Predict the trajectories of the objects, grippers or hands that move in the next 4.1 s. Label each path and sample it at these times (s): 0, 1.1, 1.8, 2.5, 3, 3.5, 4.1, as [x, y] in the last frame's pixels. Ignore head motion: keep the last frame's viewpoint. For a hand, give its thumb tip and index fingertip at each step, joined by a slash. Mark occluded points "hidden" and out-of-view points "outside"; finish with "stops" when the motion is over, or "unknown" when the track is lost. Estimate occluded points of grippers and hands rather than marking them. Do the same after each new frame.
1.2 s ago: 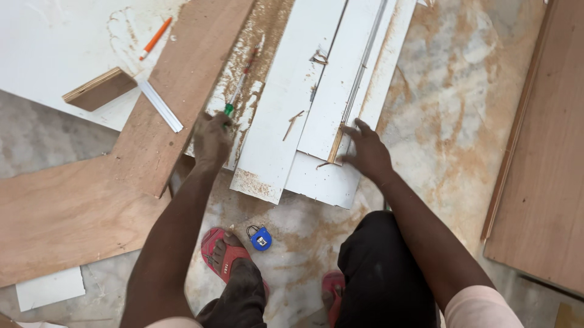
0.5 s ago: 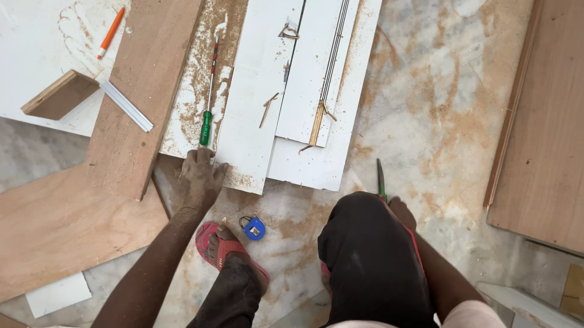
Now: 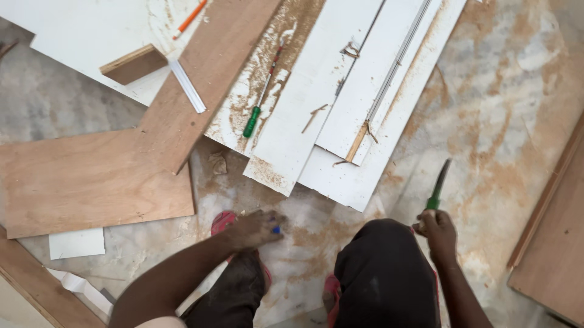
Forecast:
blue tape measure: [275, 229] [283, 167] [285, 113] stops
green chisel with wooden handle: [434, 200] [458, 167] [514, 82] [436, 144] [407, 125] [394, 126] [390, 130]
left hand: [271, 241]/[278, 234] [277, 175]/[291, 167] [298, 164]/[306, 145] [306, 187]/[319, 153] [297, 177]/[311, 146] [289, 178]/[302, 135] [300, 176]/[303, 132]
right hand: [427, 212]/[424, 214] [443, 189]/[452, 177] [494, 124]/[513, 98] [435, 167]/[427, 152] [392, 130]/[402, 129] [374, 127]/[388, 128] [368, 141]/[378, 138]

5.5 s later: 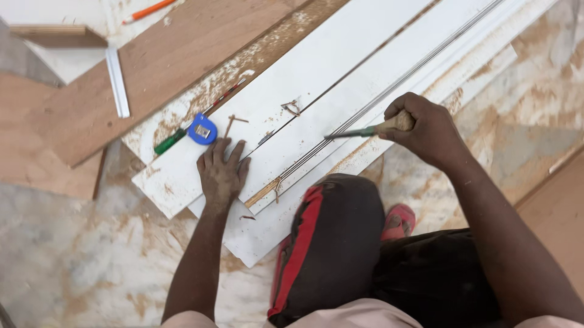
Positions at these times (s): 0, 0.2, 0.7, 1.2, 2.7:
green chisel with wooden handle: [370, 131] [350, 145] [283, 145] [257, 182] [339, 136]
ball-peen hammer with wooden handle: hidden hidden hidden [343, 61] [433, 144]
left hand: [247, 159]/[242, 143] [244, 158]/[240, 142] [283, 167]/[273, 135] [261, 195]/[255, 182] [339, 145]/[336, 135]
right hand: [380, 134]/[392, 115] [347, 144]/[359, 121] [269, 160]/[285, 136] [376, 61]/[361, 36] [434, 179]/[424, 180]

